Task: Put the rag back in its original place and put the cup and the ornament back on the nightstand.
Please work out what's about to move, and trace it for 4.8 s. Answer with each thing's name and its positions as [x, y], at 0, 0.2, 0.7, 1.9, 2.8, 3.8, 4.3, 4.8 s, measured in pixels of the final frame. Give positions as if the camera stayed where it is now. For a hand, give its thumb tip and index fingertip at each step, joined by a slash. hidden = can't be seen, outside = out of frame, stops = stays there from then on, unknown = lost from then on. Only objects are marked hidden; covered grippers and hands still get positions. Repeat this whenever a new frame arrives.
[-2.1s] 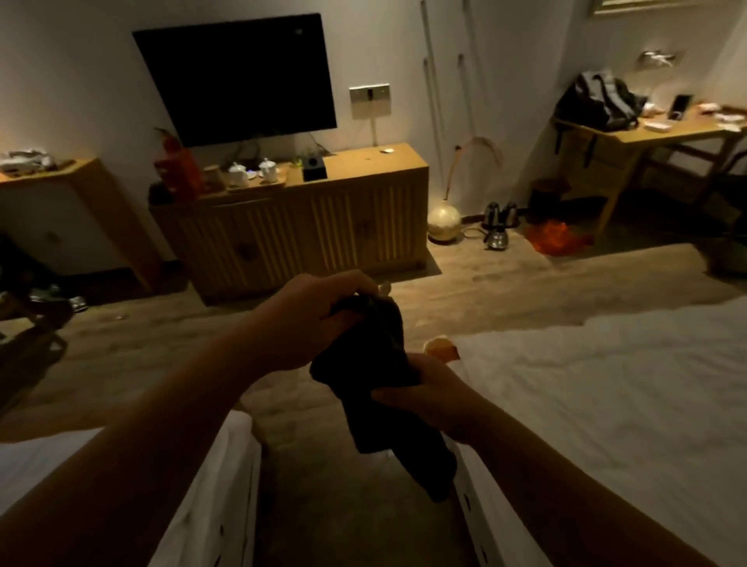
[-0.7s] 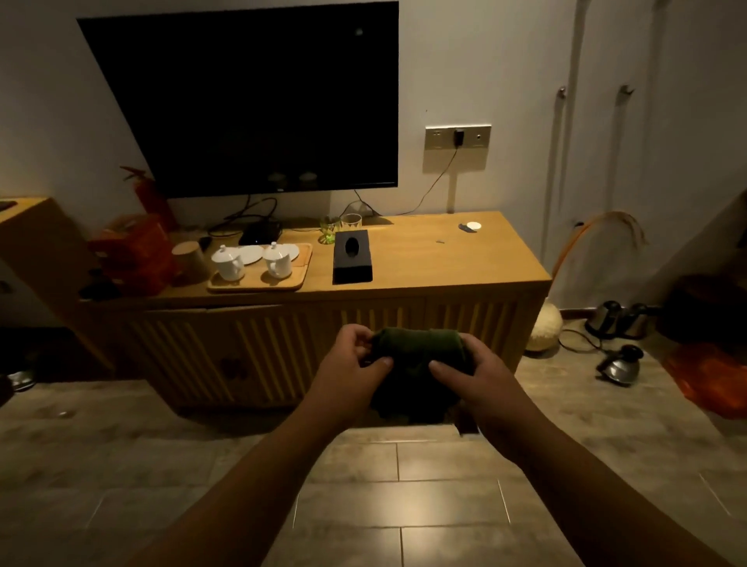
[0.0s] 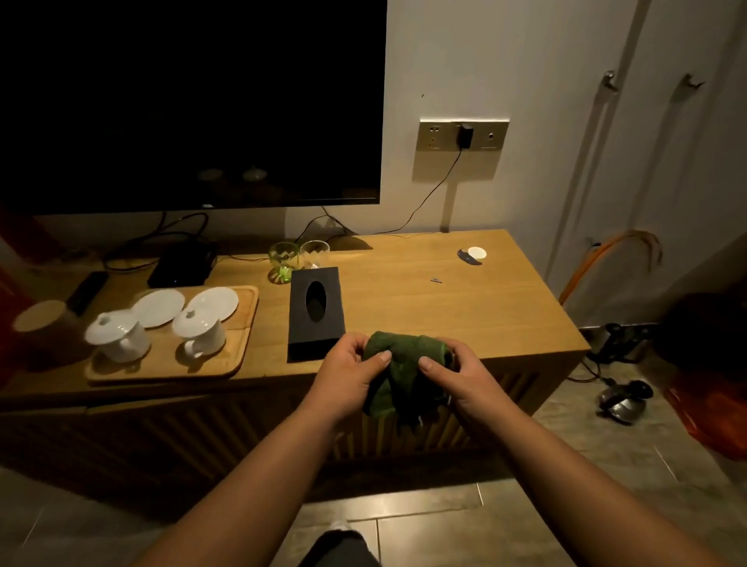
green rag: [405, 374] [390, 322] [398, 301] [390, 288] [397, 268] hidden hidden hidden
left hand: [388, 354]/[380, 354] [376, 309]/[375, 304] [383, 309]/[382, 287] [395, 318]/[388, 303] [403, 275]/[406, 245] outside unknown
right hand: [419, 361]/[422, 343] [401, 315]/[396, 313] [399, 303]/[413, 292] [393, 320]/[389, 302] [414, 293]/[443, 272] unknown

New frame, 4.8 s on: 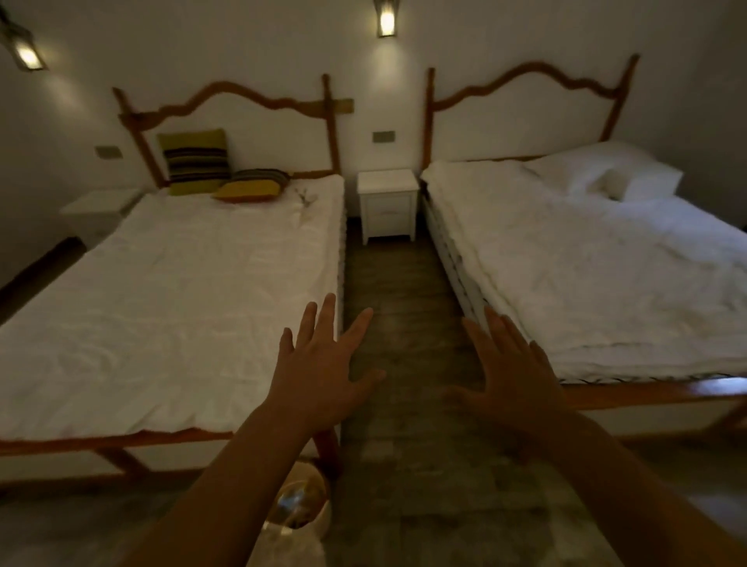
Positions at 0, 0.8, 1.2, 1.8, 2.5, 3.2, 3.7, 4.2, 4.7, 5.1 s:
left hand: [385, 367]/[365, 303] [427, 286]/[408, 241] [389, 226]/[373, 199] [394, 182]/[382, 160] [383, 152]/[374, 137] [367, 136]/[359, 125] [345, 130]/[332, 125] [308, 152]/[290, 154] [303, 161]/[288, 165] [300, 171]/[285, 176]
right hand: [440, 385]/[468, 310] [474, 301]/[487, 251] [429, 245]/[445, 210] [423, 194]/[436, 171] [404, 159]/[410, 141] [385, 142]/[389, 131] [358, 135]/[352, 126] [324, 151]/[312, 145] [311, 162]/[296, 159] [303, 174]/[289, 173]

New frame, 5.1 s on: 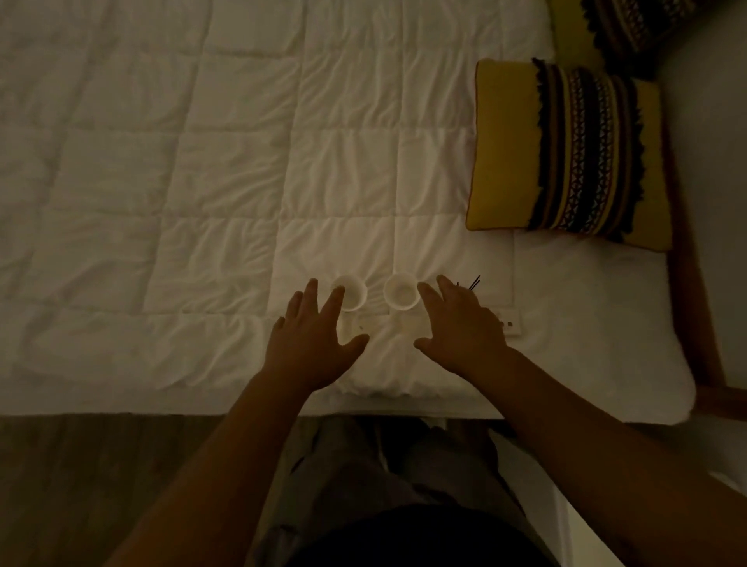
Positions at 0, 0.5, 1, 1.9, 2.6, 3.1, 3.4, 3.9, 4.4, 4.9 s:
white cup: [349, 292] [346, 292] [344, 292] [401, 292] outside outside outside outside [707, 523] [715, 516]
white cup: [402, 292] [401, 292] [401, 292] [461, 334] outside outside outside outside outside outside
left hand: [368, 334]/[337, 280] [377, 308]/[364, 262] [354, 308]/[357, 278] [395, 321]/[434, 272] outside outside outside outside [704, 546]/outside [711, 537]/outside
right hand: [412, 338]/[422, 281] [386, 305]/[382, 263] [400, 308]/[392, 280] [430, 353]/[465, 300] outside outside outside outside outside [709, 555]/outside

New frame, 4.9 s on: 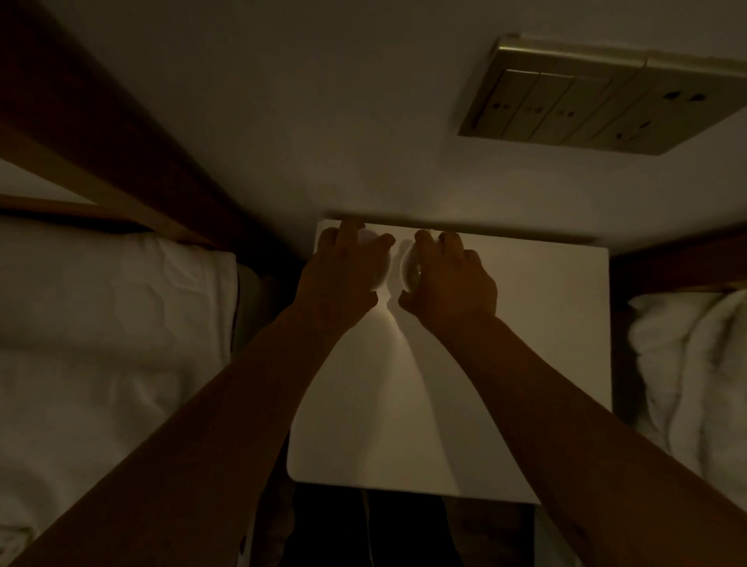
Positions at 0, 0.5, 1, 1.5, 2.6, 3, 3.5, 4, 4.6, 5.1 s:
reed diffuser with white rose: outside outside outside outside outside outside [253, 456] [497, 350] [510, 298] [502, 284]
small white sign card: [12, 544] [12, 544] [12, 544] [12, 544] outside [61, 540] [320, 430] [539, 347] [561, 302] [550, 287]
left hand: [374, 291]/[385, 239] [377, 303]/[363, 228] [168, 413]/[110, 364] outside outside outside [271, 455]/[262, 433] [508, 359]/[505, 335] [515, 301]/[518, 287] [511, 289]/[504, 267]
right hand: [396, 301]/[421, 238] [386, 303]/[422, 221] [185, 398]/[154, 320] outside outside [45, 553]/[58, 538] [340, 438]/[329, 432] [558, 354]/[558, 349] [587, 301]/[569, 281] [572, 287]/[560, 271]

